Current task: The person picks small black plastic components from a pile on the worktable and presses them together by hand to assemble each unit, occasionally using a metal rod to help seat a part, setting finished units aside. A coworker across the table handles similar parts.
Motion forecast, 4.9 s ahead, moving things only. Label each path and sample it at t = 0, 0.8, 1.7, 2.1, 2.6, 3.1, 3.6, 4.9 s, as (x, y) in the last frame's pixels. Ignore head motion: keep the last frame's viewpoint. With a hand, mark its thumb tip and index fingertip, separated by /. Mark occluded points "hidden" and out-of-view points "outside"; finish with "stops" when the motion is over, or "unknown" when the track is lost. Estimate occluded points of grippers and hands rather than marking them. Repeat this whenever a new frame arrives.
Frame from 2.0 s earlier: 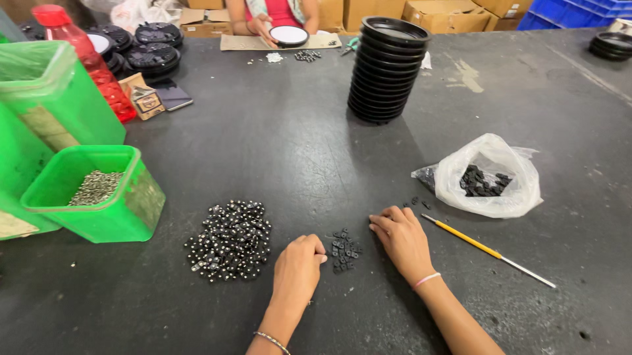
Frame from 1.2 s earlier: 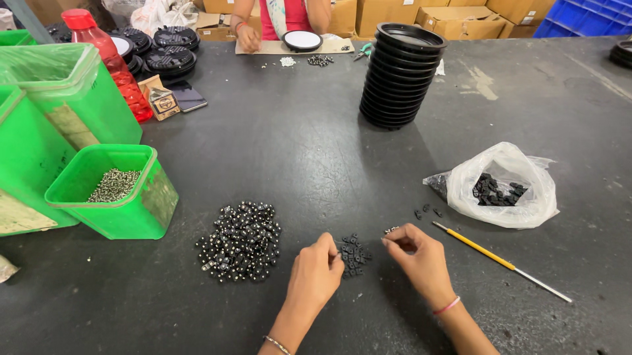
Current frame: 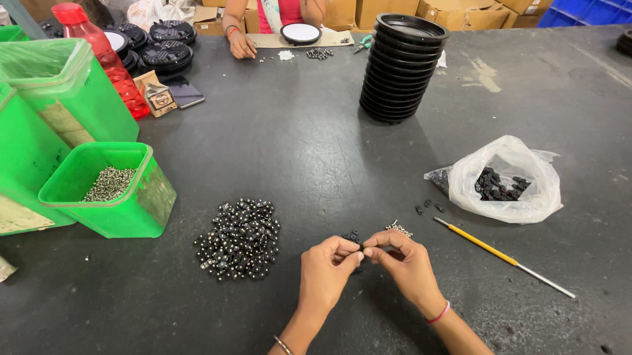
small black plastic piece: (360, 248) (365, 245) (354, 237) (353, 239) (360, 244) (363, 248) (325, 226) hidden
tiny silver screw: hidden hidden hidden (383, 229) (364, 243) (365, 247) hidden hidden
left hand: (359, 254)/(358, 252) (360, 249)/(361, 242) (353, 245)/(355, 237) (353, 246)/(354, 240) (359, 251)/(357, 245) (361, 255)/(360, 250) (322, 230)/(320, 223) (340, 253)/(334, 251)
right hand: (370, 253)/(369, 247) (380, 248)/(375, 232) (389, 232)/(389, 228) (385, 230)/(385, 226) (371, 249)/(368, 243) (371, 251)/(365, 243) (380, 244)/(375, 222) (389, 228)/(389, 222)

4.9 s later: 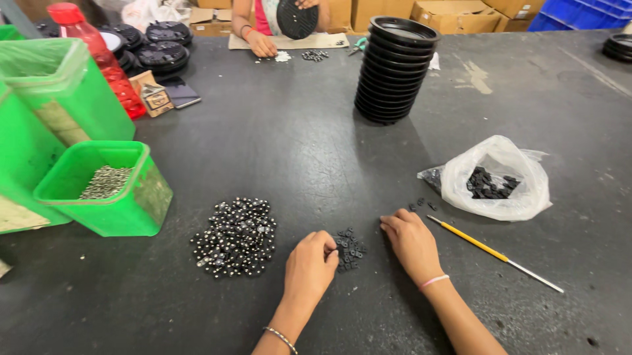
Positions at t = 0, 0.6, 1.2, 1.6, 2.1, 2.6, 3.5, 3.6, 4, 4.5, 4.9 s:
small black plastic piece: hidden (345, 238) (353, 240) (353, 242) (358, 247) (362, 248) (347, 236) (347, 236) (351, 238) (356, 243) (359, 246)
tiny silver screw: hidden hidden (375, 233) (366, 237) (360, 247) (363, 247) hidden hidden hidden hidden hidden
tiny silver screw: hidden hidden hidden hidden hidden hidden hidden hidden (374, 233) (359, 245) (361, 245)
left hand: (335, 251)/(329, 249) (344, 242)/(340, 236) (350, 246)/(352, 239) (351, 246)/(350, 243) (355, 251)/(353, 245) (359, 252)/(358, 245) (345, 241)/(349, 235) (346, 242)/(349, 235) (349, 243)/(350, 237) (352, 248)/(351, 242) (356, 252)/(355, 250)
right hand: (384, 227)/(383, 221) (389, 231)/(388, 224) (382, 238)/(379, 230) (375, 241)/(370, 235) (366, 252)/(366, 247) (370, 248)/(368, 243) (387, 247)/(384, 244) (384, 246)/(384, 242) (381, 241)/(377, 231) (367, 250)/(366, 245) (367, 250)/(366, 244)

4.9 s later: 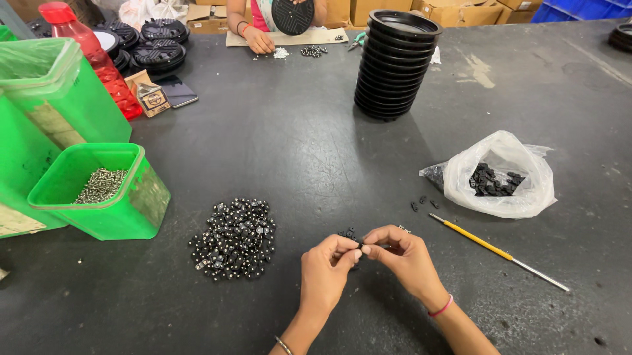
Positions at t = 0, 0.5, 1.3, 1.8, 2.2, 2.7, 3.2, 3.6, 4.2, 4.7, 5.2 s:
small black plastic piece: (360, 246) (309, 223) hidden hidden hidden hidden hidden hidden hidden hidden hidden
small black plastic piece: hidden hidden hidden (346, 242) (353, 243) (358, 246) (364, 250) (342, 238) (349, 239) (356, 244) (359, 246)
tiny silver screw: hidden hidden hidden hidden (370, 237) (361, 247) (366, 249) (343, 239) hidden hidden hidden
left hand: (357, 252)/(356, 250) (301, 225)/(299, 221) (334, 255)/(335, 251) (343, 246)/(343, 238) (350, 249)/(348, 242) (356, 252)/(353, 247) (360, 256)/(359, 248) (337, 236)/(339, 236) (346, 244)/(349, 236) (354, 249)/(352, 243) (358, 251)/(356, 247)
right hand: (369, 249)/(368, 243) (383, 240)/(377, 223) (393, 246)/(391, 239) (389, 252)/(391, 246) (380, 240)/(373, 233) (367, 253)/(366, 248) (371, 253)/(370, 246) (393, 243)/(389, 235) (392, 246)/(388, 241) (374, 243)/(376, 237) (367, 249)/(368, 243)

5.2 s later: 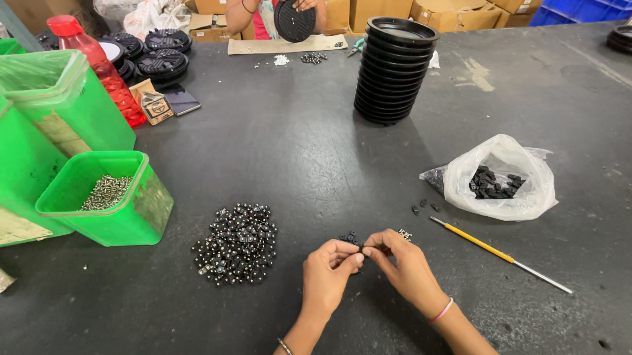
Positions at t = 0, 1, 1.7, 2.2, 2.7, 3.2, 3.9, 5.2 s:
small black plastic piece: (360, 249) (247, 230) hidden hidden hidden hidden hidden hidden
small black plastic piece: hidden hidden hidden hidden (336, 257) (355, 248) (359, 251) (347, 238)
tiny silver screw: hidden hidden hidden hidden (384, 240) (373, 238) (362, 250) hidden
left hand: (360, 255)/(358, 251) (250, 232)/(250, 224) (336, 254)/(340, 250) (339, 253)/(338, 251) (334, 261)/(333, 253) (352, 252)/(353, 245) (359, 256)/(356, 253) (348, 245)/(348, 236)
right hand: (368, 253)/(370, 247) (400, 228)/(394, 221) (398, 234)/(398, 225) (383, 240)/(385, 237) (388, 242)/(390, 238) (382, 245)/(376, 235) (369, 255)/(367, 250) (385, 242)/(391, 237)

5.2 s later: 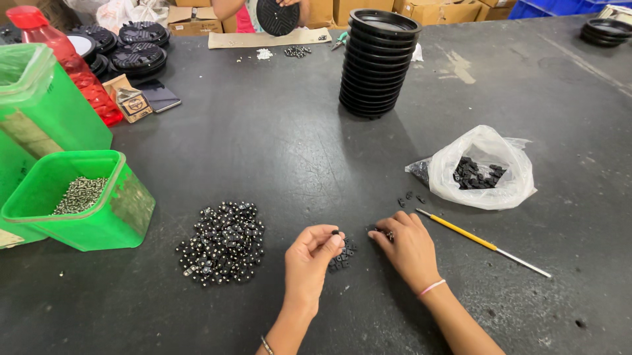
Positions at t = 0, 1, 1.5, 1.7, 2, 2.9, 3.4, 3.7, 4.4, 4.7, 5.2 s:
small black plastic piece: (336, 233) (344, 237) (349, 243) (349, 246) (352, 249) (356, 252) (349, 247) (230, 238) hidden hidden hidden
left hand: (337, 240)/(337, 231) (342, 243)/(341, 238) (346, 249)/(345, 244) (345, 250)/(345, 246) (347, 252)/(347, 248) (354, 256)/(352, 256) (342, 248)/(340, 245) (229, 238)/(228, 235) (326, 246)/(323, 234) (321, 247)/(320, 242) (331, 246)/(332, 236)
right hand: (373, 235)/(379, 230) (359, 246)/(357, 239) (356, 247)/(356, 242) (357, 250)/(353, 241) (358, 253)/(355, 246) (360, 250)/(361, 250) (358, 248)/(352, 237) (387, 221)/(379, 217) (402, 214)/(401, 209) (394, 227)/(393, 220) (378, 236)/(380, 229)

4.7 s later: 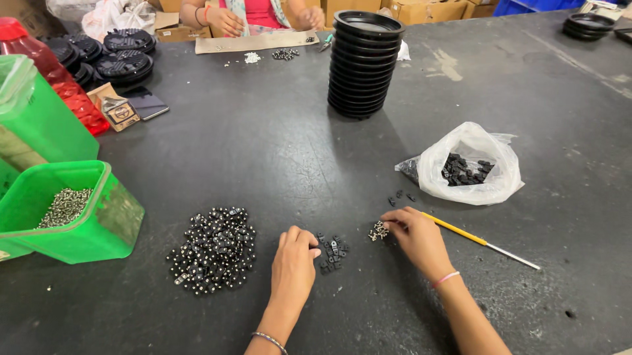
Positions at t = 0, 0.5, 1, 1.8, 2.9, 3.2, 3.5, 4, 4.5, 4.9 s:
small black plastic piece: hidden (326, 244) (333, 245) (341, 246) (322, 235) (325, 237) (326, 237) (330, 238) (332, 241) (340, 244)
tiny silver screw: hidden hidden (360, 229) (344, 245) hidden hidden hidden hidden hidden hidden
left hand: (315, 249)/(314, 244) (325, 247)/(325, 238) (331, 250)/(330, 241) (340, 251)/(337, 247) (324, 239)/(327, 230) (327, 241)/(330, 232) (328, 242)/(331, 232) (334, 245)/(336, 234) (334, 247)/(336, 238) (340, 249)/(335, 243)
right hand: (386, 225)/(385, 219) (371, 235)/(373, 229) (363, 231)/(365, 226) (349, 249)/(348, 244) (379, 236)/(377, 229) (376, 237)/(375, 232) (377, 240)/(378, 234) (379, 238)/(378, 234) (379, 240)/(379, 235) (366, 235)/(366, 231)

